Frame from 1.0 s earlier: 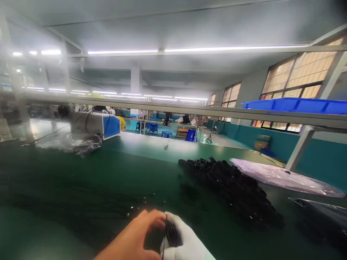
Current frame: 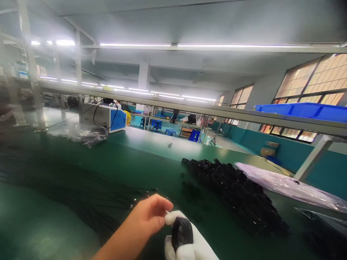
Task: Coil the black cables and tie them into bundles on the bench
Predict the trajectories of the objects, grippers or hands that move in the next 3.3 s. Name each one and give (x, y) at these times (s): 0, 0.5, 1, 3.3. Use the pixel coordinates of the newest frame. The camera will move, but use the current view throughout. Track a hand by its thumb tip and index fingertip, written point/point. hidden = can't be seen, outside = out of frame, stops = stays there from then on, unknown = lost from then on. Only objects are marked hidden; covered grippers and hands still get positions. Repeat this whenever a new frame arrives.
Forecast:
black cable: (182, 233) (170, 234) (164, 231) (157, 229)
left hand: (167, 224)/(174, 209) (159, 219)/(169, 218) (164, 218)/(167, 211) (155, 222)/(160, 218)
right hand: (177, 249)/(166, 223) (178, 211)/(158, 224) (169, 214)/(155, 217) (154, 246)/(149, 226)

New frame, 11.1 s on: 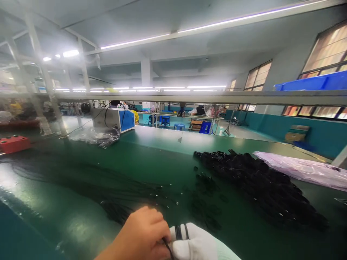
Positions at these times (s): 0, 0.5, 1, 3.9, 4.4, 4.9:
black cable: (179, 234) (184, 226) (187, 219) (179, 234) stops

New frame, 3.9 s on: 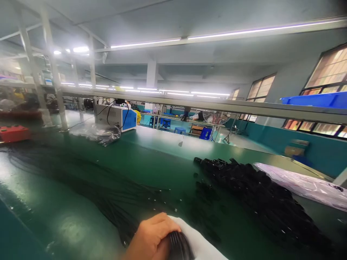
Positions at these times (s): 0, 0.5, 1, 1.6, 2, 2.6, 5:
black cable: (179, 246) (179, 247) (177, 245) (198, 230) (219, 222) (202, 225) (202, 242)
left hand: (170, 235)/(183, 241) (170, 240)/(175, 226) (169, 235)/(168, 229) (156, 229)/(155, 235) (184, 237)/(190, 237) (191, 221)/(183, 231) (186, 225)/(185, 221)

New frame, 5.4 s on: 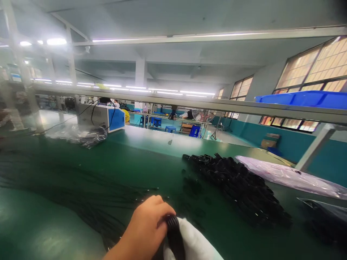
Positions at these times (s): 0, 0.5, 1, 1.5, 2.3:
black cable: (174, 235) (166, 231) (165, 226) (161, 227) (160, 227)
left hand: (163, 221)/(177, 220) (156, 215)/(161, 216) (164, 215)/(165, 210) (166, 230)/(158, 231) (148, 220)/(161, 215)
right hand: (176, 225)/(164, 226) (170, 213)/(155, 215) (157, 237)/(155, 214) (157, 244)/(153, 222) (162, 231)/(151, 218)

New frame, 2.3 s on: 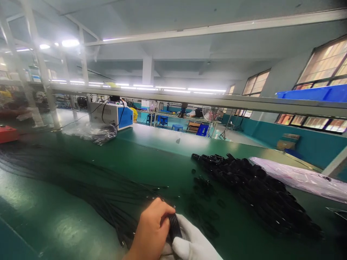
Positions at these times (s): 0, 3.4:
left hand: (161, 220)/(174, 216) (162, 221)/(166, 223)
right hand: (178, 234)/(165, 218) (171, 238)/(162, 250)

